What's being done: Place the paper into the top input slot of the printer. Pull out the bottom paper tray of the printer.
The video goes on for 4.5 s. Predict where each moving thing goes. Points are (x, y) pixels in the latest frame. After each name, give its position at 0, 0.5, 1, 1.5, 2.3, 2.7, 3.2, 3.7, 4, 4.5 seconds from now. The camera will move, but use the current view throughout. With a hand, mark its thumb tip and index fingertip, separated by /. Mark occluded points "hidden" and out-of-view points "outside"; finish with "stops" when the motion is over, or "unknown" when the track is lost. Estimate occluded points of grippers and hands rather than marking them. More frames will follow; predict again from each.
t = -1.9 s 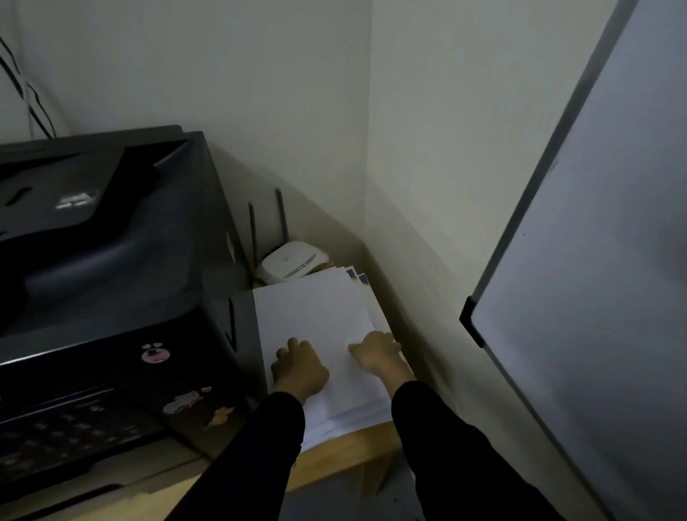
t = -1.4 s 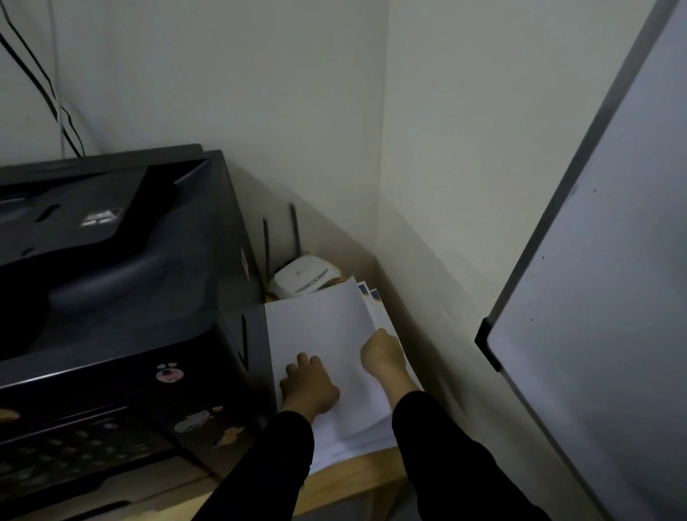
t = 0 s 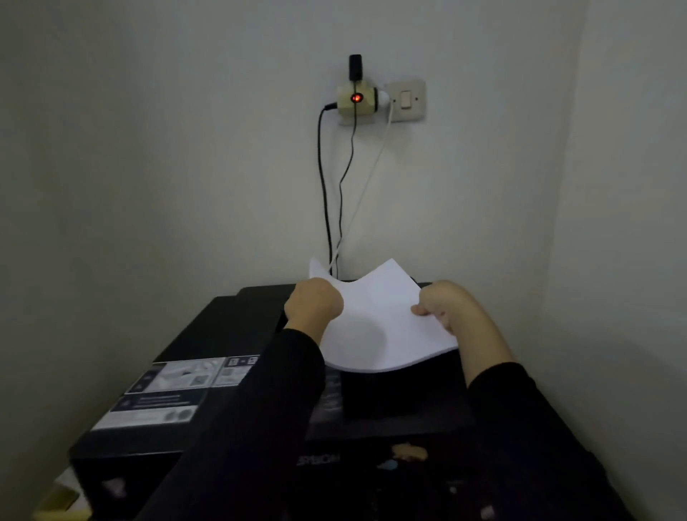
stack of white paper: (374, 320) (254, 227) (241, 251) (246, 248) (243, 245) (237, 301) (238, 346) (230, 346) stops
left hand: (320, 298)/(320, 308) (205, 253)/(196, 244) (192, 265)/(187, 268) (197, 258)/(187, 261) (197, 282)/(190, 287) (178, 300)/(178, 314) (181, 347)/(176, 347) (245, 322)/(218, 297) (291, 437)/(270, 393) outside
right hand: (414, 302)/(420, 298) (308, 255)/(302, 249) (281, 256)/(301, 254) (286, 261)/(294, 251) (291, 273)/(300, 271) (289, 293)/(289, 296) (287, 336)/(285, 336) (283, 319)/(298, 297) (333, 419)/(339, 385) outside

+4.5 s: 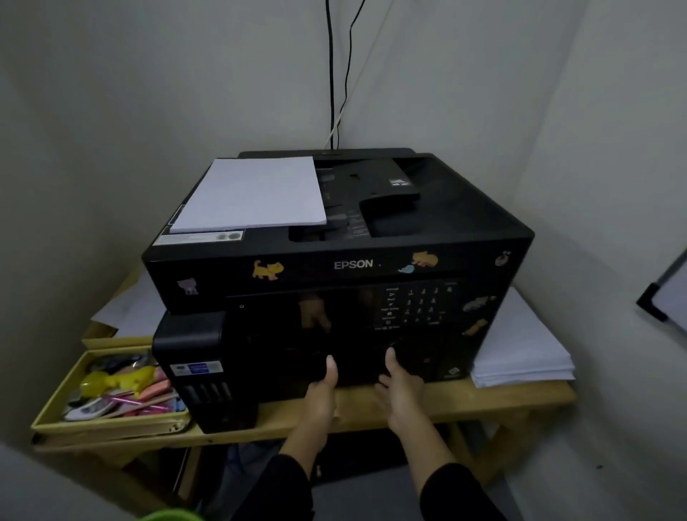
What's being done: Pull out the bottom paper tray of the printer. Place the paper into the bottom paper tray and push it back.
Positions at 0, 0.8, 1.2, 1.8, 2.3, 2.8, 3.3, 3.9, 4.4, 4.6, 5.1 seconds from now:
stack of white paper: (255, 193) (255, 193) (255, 193) (255, 193) (255, 193) (255, 193) (255, 193) (255, 193) (255, 193) (255, 190) (258, 177)
black printer paper tray: (354, 358) (350, 369) (350, 393) (352, 395) (353, 398) (365, 450) (370, 484) (337, 405) stops
left hand: (332, 354)/(331, 376) (304, 347)/(334, 364) (305, 381)/(334, 398) (350, 381)/(290, 365) (351, 405)/(316, 391) (365, 489)/(326, 464) outside/(327, 520) (343, 380)/(297, 351) (272, 192)/(252, 182) (264, 198)/(254, 196) (259, 179)/(242, 183)
right hand: (385, 351)/(381, 365) (393, 336)/(368, 354) (390, 361)/(380, 391) (371, 373)/(409, 360) (364, 398)/(395, 386) (382, 481)/(408, 453) outside/(419, 494) (369, 366)/(378, 348) (328, 184)/(325, 190) (321, 184)/(322, 187) (303, 162)/(310, 167)

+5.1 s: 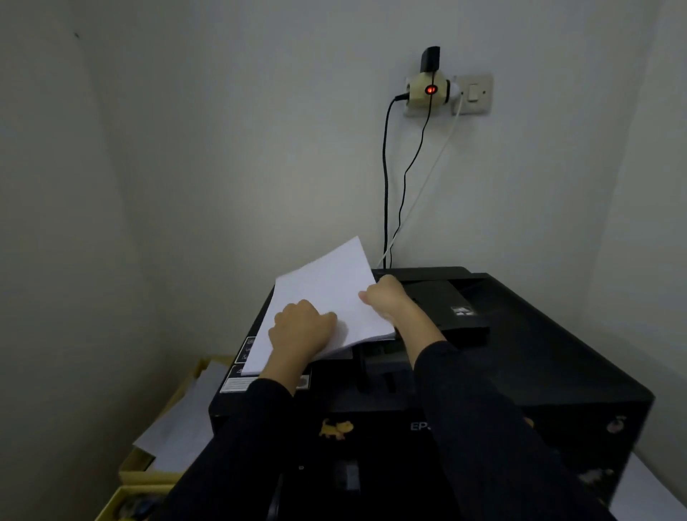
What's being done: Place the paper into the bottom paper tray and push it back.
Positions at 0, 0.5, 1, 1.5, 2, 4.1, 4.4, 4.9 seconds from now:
stack of white paper: (320, 306) (337, 284) (314, 241) (321, 238) (410, 336) outside outside outside
left hand: (324, 315)/(306, 315) (298, 292)/(285, 297) (275, 274)/(258, 267) (268, 261)/(264, 262) (329, 345)/(330, 348) outside outside outside
right hand: (365, 294)/(370, 297) (386, 267)/(389, 267) (361, 268)/(378, 250) (371, 262)/(374, 251) (495, 342)/(495, 349) outside outside outside

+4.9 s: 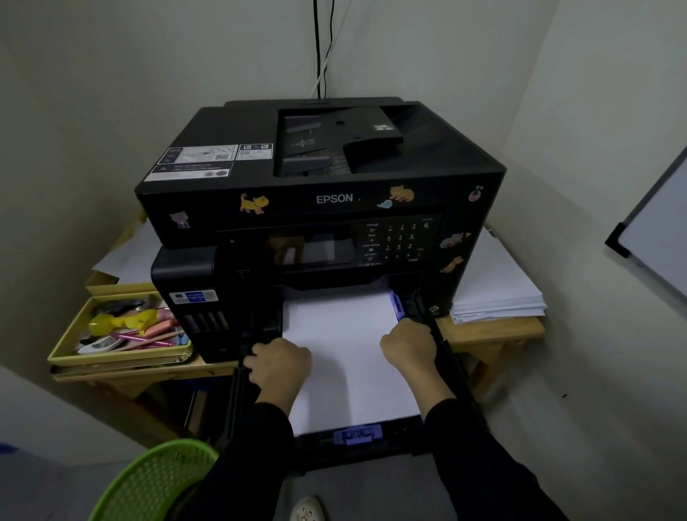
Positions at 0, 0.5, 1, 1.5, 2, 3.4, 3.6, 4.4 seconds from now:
stack of white paper: (346, 357) (344, 356) (345, 356) (343, 354) (345, 357) (337, 304) stops
black printer paper tray: (348, 378) (348, 378) (348, 378) (348, 378) (348, 379) (340, 328) (340, 315) (339, 304)
left hand: (292, 353)/(284, 359) (334, 400)/(281, 340) (329, 426)/(297, 344) (344, 393)/(327, 352) (355, 450)/(340, 376) unknown
right hand: (391, 338)/(399, 334) (376, 390)/(397, 320) (384, 416)/(389, 331) (377, 381)/(385, 348) (389, 434)/(370, 370) (379, 301)/(417, 341) (383, 274)/(410, 322) (383, 247)/(403, 306)

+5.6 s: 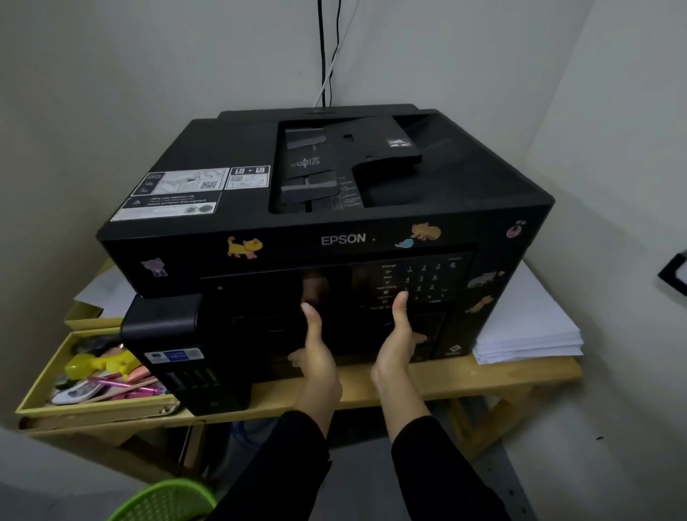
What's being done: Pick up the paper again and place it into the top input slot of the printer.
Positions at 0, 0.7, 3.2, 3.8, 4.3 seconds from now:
stack of white paper: (526, 312) (526, 312) (334, 112) (215, 28) (221, 31)
left hand: (311, 298)/(300, 339) (508, 316)/(505, 336) (276, 96)/(255, 88) (175, 72)/(155, 69) (150, 49)/(150, 56)
right hand: (398, 293)/(422, 335) (541, 311)/(553, 316) (379, 96)/(382, 103) (262, 61)/(285, 55) (273, 49)/(294, 57)

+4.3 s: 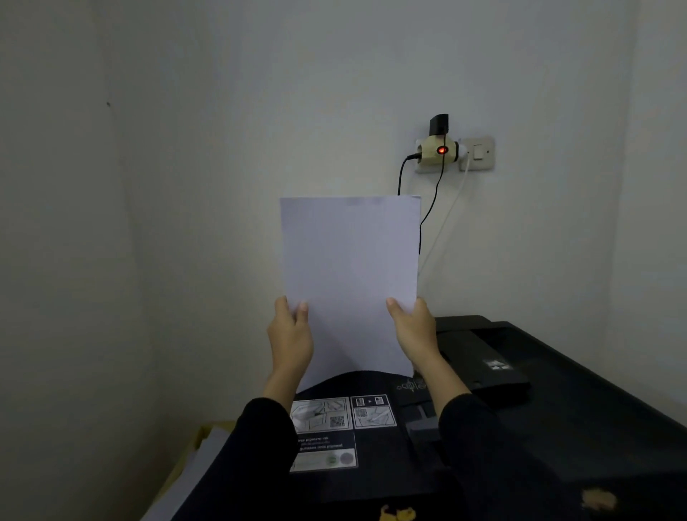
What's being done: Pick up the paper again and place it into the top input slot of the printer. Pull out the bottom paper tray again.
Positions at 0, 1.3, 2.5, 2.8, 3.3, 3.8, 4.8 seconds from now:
stack of white paper: (351, 286) (347, 281) (352, 384) (343, 384) stops
left hand: (301, 302)/(295, 304) (293, 330)/(282, 317) (311, 374)/(284, 363) (392, 367)/(352, 342) outside outside outside
right hand: (392, 298)/(401, 298) (401, 327)/(395, 323) (402, 374)/(405, 370) (432, 368)/(450, 337) outside outside outside

